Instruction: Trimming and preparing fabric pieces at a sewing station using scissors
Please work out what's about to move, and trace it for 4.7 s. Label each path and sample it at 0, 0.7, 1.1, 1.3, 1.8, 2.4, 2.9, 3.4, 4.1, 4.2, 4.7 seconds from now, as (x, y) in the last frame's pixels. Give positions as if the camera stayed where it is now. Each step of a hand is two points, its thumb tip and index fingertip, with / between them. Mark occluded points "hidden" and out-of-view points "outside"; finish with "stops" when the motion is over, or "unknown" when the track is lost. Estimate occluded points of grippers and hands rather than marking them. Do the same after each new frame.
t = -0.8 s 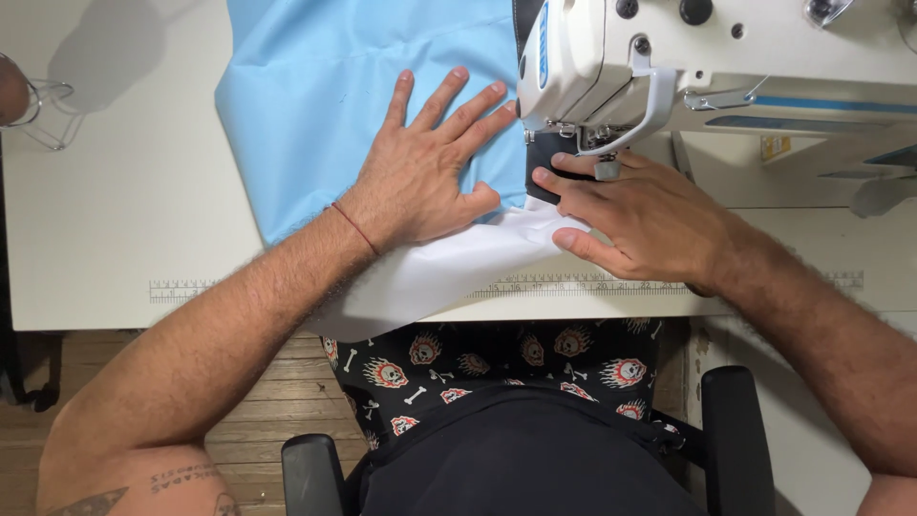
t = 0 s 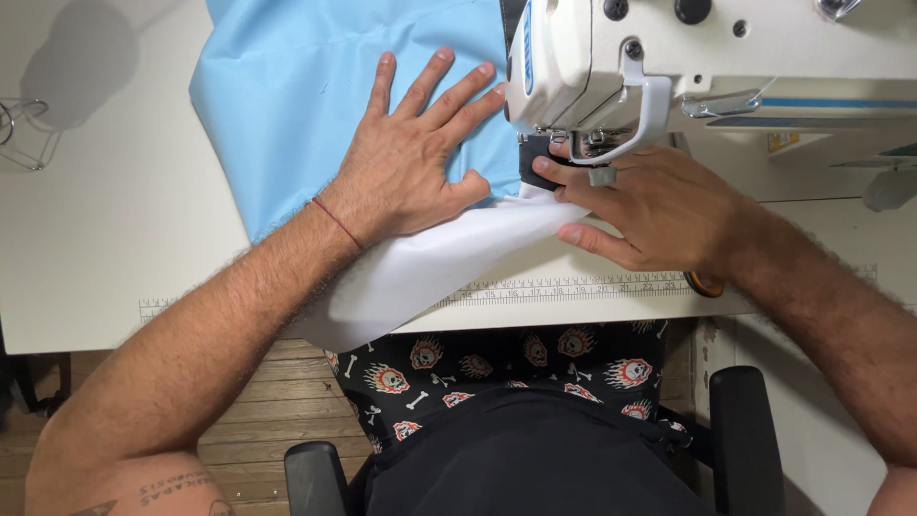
light blue, white and black fabric piece: (365, 136) (365, 131) (361, 118) (363, 114) (358, 118) (360, 117) (361, 112) (366, 113) (317, 111) (299, 114) (219, 159)
left hand: (480, 176)/(499, 94) (478, 163)/(500, 81) (479, 147)/(501, 60) (478, 146)/(503, 56) (529, 180)/(501, 44) (531, 179)/(499, 39) (534, 183)/(498, 43) (546, 171)/(511, 51) (478, 210)/(459, 96) (458, 209)/(438, 99) (382, 263)/(343, 156)
right hand: (569, 233)/(542, 163) (574, 214)/(546, 161) (575, 204)/(566, 164) (575, 206)/(568, 156) (597, 225)/(604, 176) (807, 242)/(827, 198) (785, 261)/(823, 215) (711, 248)/(739, 231) (517, 237)/(501, 188) (504, 239)/(484, 187) (547, 260)/(531, 227)

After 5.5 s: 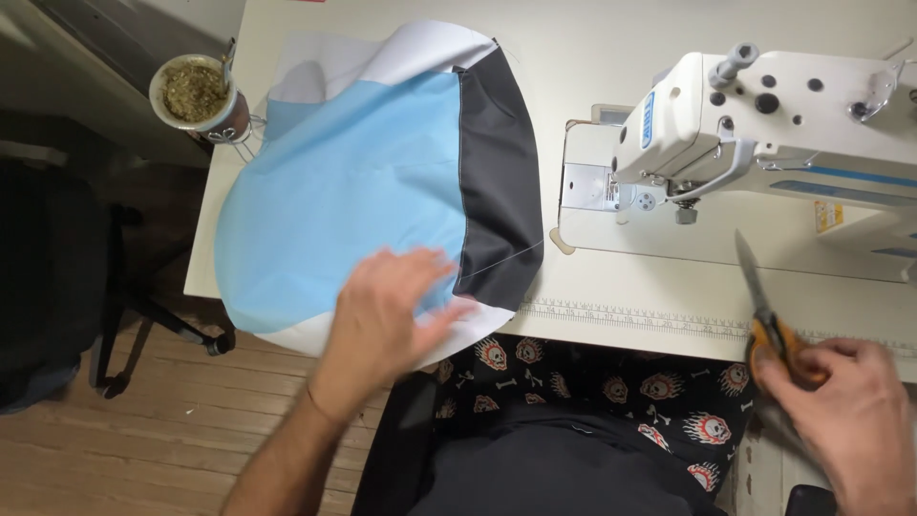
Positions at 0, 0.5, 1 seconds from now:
light blue, white and black fabric piece: (384, 189) (402, 165) (408, 167)
orange and black scissors: (767, 318) (595, 279) (613, 299)
left hand: (487, 332)/(461, 271) (454, 296)/(465, 288) (455, 291)/(465, 279)
right hand: (759, 365)/(787, 367) (610, 292)/(579, 337) (624, 318)/(589, 358)

